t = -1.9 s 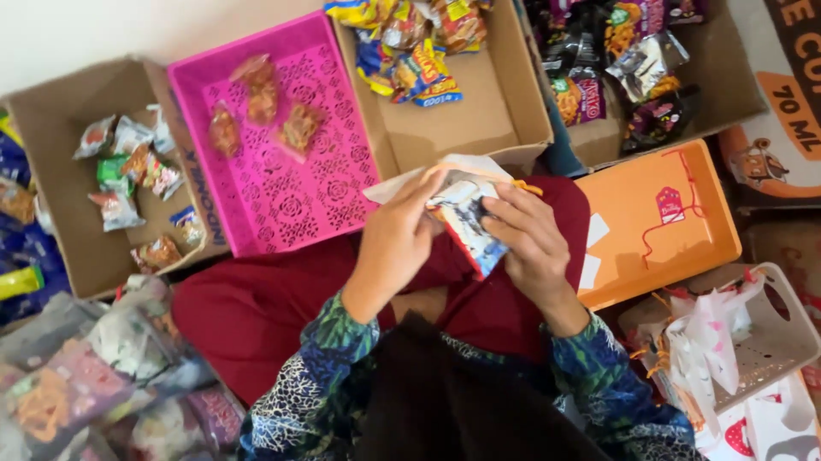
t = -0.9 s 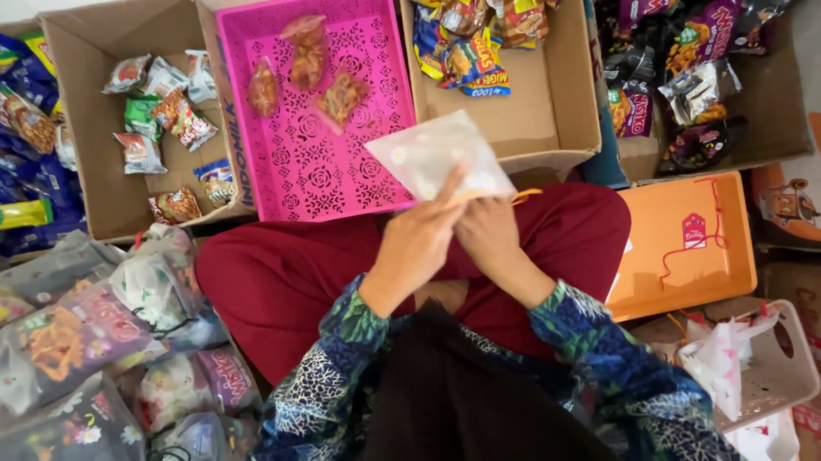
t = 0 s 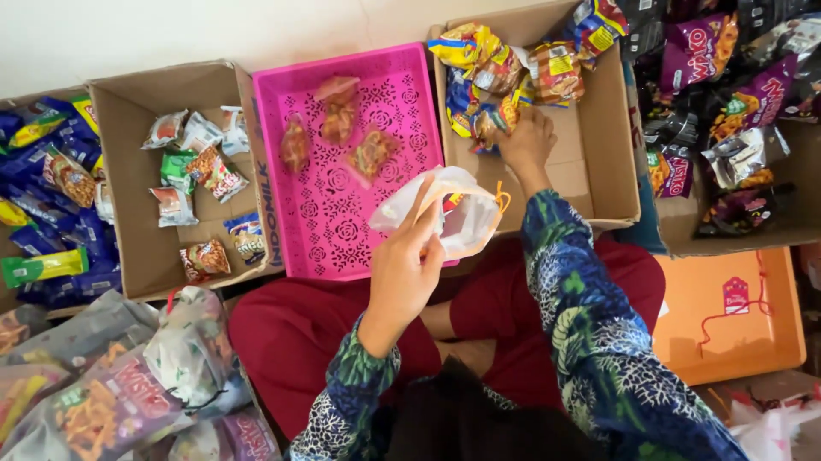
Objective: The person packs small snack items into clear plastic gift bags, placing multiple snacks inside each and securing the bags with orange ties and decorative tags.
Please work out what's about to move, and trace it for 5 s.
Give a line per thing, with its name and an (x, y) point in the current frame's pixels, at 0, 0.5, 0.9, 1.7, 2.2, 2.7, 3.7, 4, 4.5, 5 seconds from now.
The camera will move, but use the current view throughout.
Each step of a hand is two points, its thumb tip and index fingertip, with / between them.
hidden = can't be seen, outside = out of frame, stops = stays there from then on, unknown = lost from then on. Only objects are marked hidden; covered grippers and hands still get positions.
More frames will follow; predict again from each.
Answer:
daisy-print gift bag with orange drawstring: (439, 211) (436, 247) (419, 279) (305, 305) (82, 301) (57, 306) (157, 342) (216, 276) (184, 230) (205, 204)
silver snack packet: (449, 211) (448, 243) hidden hidden hidden hidden hidden hidden hidden hidden
blue and yellow Migelas packet: (500, 115) (555, 197) (481, 282) (292, 307) (74, 315) (48, 316) hidden hidden hidden hidden
small blue and white snack packet: (246, 238) (246, 238) (246, 238) (246, 238) hidden hidden hidden (259, 226) (247, 207) (267, 176)
small brown snack packet: (69, 177) (69, 177) (69, 177) (69, 177) (69, 177) (69, 177) (69, 177) (69, 177) (62, 142) (92, 162)
left hand: (433, 240)/(442, 194) (433, 274)/(448, 214) (437, 312)/(441, 249) (298, 345)/(272, 306) (128, 345)/(60, 318) (104, 342)/(20, 309) (200, 376)/(164, 321) (178, 296)/(190, 241) (92, 184)/(17, 152) (46, 159)/(44, 165)
right hand: (491, 135)/(517, 114) (557, 214)/(591, 180) (472, 298)/(505, 288) (366, 307)/(356, 290) (183, 225)/(161, 210) (186, 212)/(179, 203) (209, 353)/(199, 343) (243, 261)/(218, 262) (209, 216)/(186, 203) (229, 189)/(210, 175)

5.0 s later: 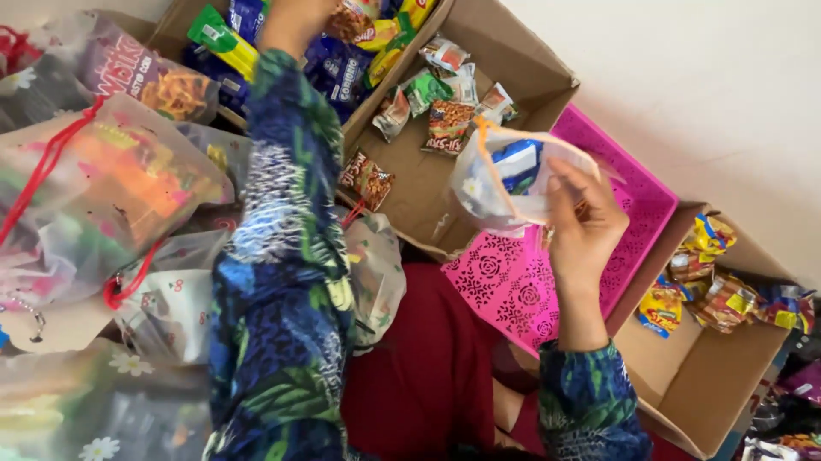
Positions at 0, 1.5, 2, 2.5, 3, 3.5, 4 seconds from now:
daisy-print gift bag with orange drawstring: (513, 179) (412, 261) (578, 432) outside (631, 455) outside outside
small brown snack packet: (349, 18) hidden (419, 153) stops
dark blue Goriorio cookie packet: hidden (382, 240) (653, 448) (601, 441) (627, 453) (628, 458) outside
left hand: outside/(342, 1) (417, 260)/(374, 228) (511, 430)/(561, 398) outside (590, 449)/(638, 457) (564, 415)/(569, 401) (595, 454)/(601, 448)
right hand: (552, 185)/(556, 163) (431, 247)/(419, 229) outside/(658, 446) outside/(566, 457) (651, 460)/(678, 433) outside outside

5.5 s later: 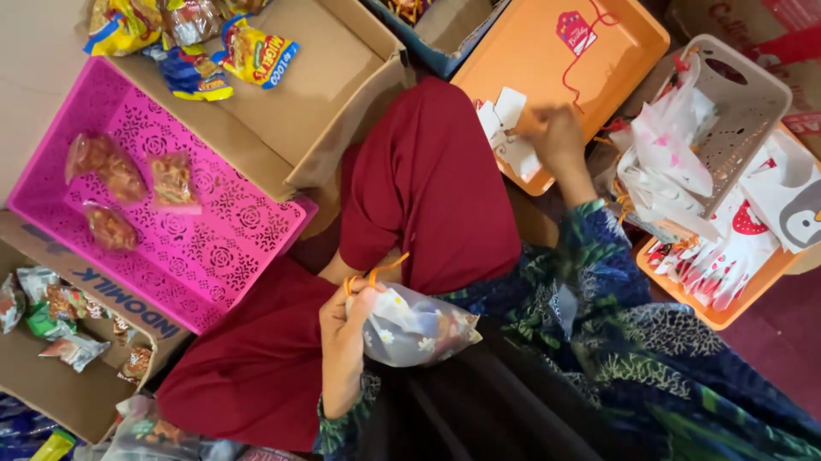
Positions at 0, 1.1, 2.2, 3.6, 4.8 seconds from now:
daisy-print gift bag with orange drawstring: (413, 325) (408, 297) (310, 287) (323, 272) (320, 266)
pink and white gift tag: hidden (575, 47) (312, 177) (299, 227) (283, 231)
left hand: (369, 295)/(382, 291) (365, 266)/(375, 253) (262, 259)/(272, 244) (301, 254)/(298, 246) (284, 243)/(292, 229)
right hand: (521, 132)/(534, 116) (578, 52)/(590, 33) (318, 161)/(307, 144) (294, 221)/(288, 208) (245, 204)/(213, 185)

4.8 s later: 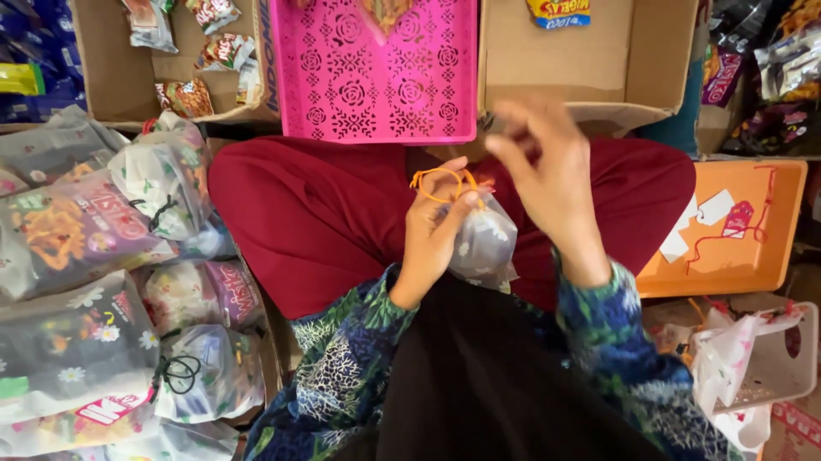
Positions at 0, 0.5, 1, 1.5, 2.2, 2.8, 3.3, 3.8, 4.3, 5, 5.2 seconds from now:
daisy-print gift bag with orange drawstring: (482, 238) (475, 235) (446, 246) (445, 244) (455, 241) (448, 247) (167, 440) outside hidden hidden hidden
pink and white gift tag: (482, 186) (474, 173) (433, 194) (430, 193) (460, 216) (440, 210) (116, 394) hidden hidden hidden hidden
left hand: (476, 197)/(488, 191) (457, 198)/(467, 189) (446, 214)/(437, 245) (442, 237)/(444, 210) (466, 259)/(477, 246) (456, 264)/(453, 220) (151, 445)/(114, 425) outside (177, 261)/(122, 221) (340, 211)/(331, 189) (335, 214)/(327, 194)
right hand: (491, 145)/(493, 110) (479, 187)/(479, 177) (451, 219)/(449, 212) (448, 213)/(451, 205) (476, 216)/(478, 209) (510, 217)/(504, 206) (570, 133)/(581, 118) unknown

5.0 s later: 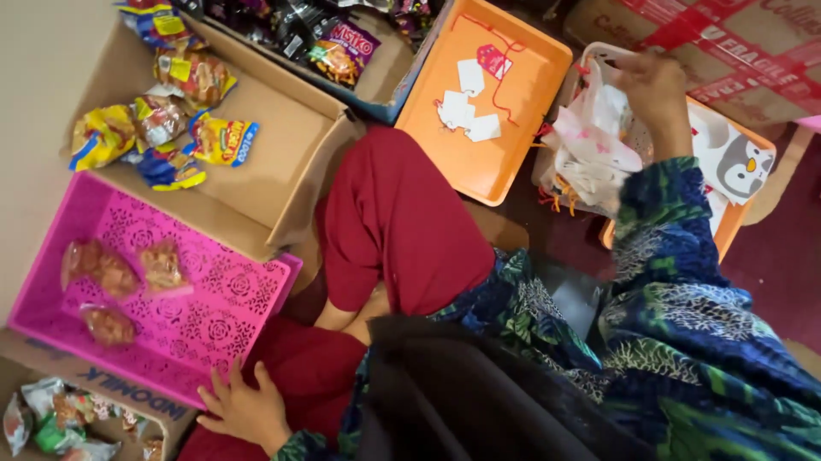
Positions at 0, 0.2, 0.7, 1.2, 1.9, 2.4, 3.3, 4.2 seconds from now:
daisy-print gift bag with orange drawstring: hidden hidden (670, 14) (348, 268) (258, 337) (231, 265) (214, 129) (125, 263)
purple Twistko snack packet: hidden hidden hidden hidden hidden hidden outside (235, 251)
left hand: (263, 365)/(241, 359) (264, 371)/(243, 365) (256, 331)/(236, 312) (265, 282)/(258, 257) (222, 347)/(226, 318) (196, 272)/(185, 244) (203, 178)/(167, 108) (221, 282)/(183, 227)
right hand: (618, 73)/(623, 58) (602, 98)/(622, 90) (646, 63)/(665, 34) (381, 230)/(366, 225) (266, 270)/(263, 275) (276, 291)/(276, 286) outside (257, 264)/(236, 244)

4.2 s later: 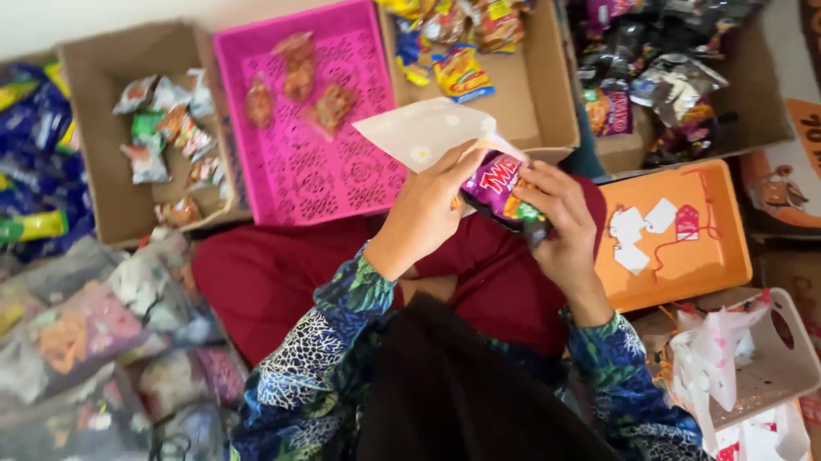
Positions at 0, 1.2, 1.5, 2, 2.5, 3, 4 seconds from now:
small white snack packet: (226, 195) (226, 195) (226, 195) (226, 195) (226, 195) (226, 195) (177, 136)
daisy-print gift bag with orange drawstring: (430, 138) (420, 141) (421, 121) (431, 118) (364, 142) (306, 195) (60, 211)
purple Twistko snack packet: (505, 190) (425, 138) (429, 116) (444, 109) (380, 148) (311, 190) (63, 209)
yellow Migelas packet: (462, 74) (462, 74) (461, 73) (560, 96) (376, 146) (282, 163) (54, 206)
left hand: (461, 200)/(491, 148) (405, 179)/(410, 114) (410, 165)/(415, 91) (429, 156)/(442, 82) (416, 197)/(446, 154) (307, 222)/(288, 170) (99, 248)/(9, 203)
right hand: (504, 210)/(516, 186) (496, 90)/(490, 69) (461, 110)/(462, 67) (540, 126)/(569, 80) (418, 184)/(410, 168) (342, 201)/(328, 188) (196, 151)/(198, 114)

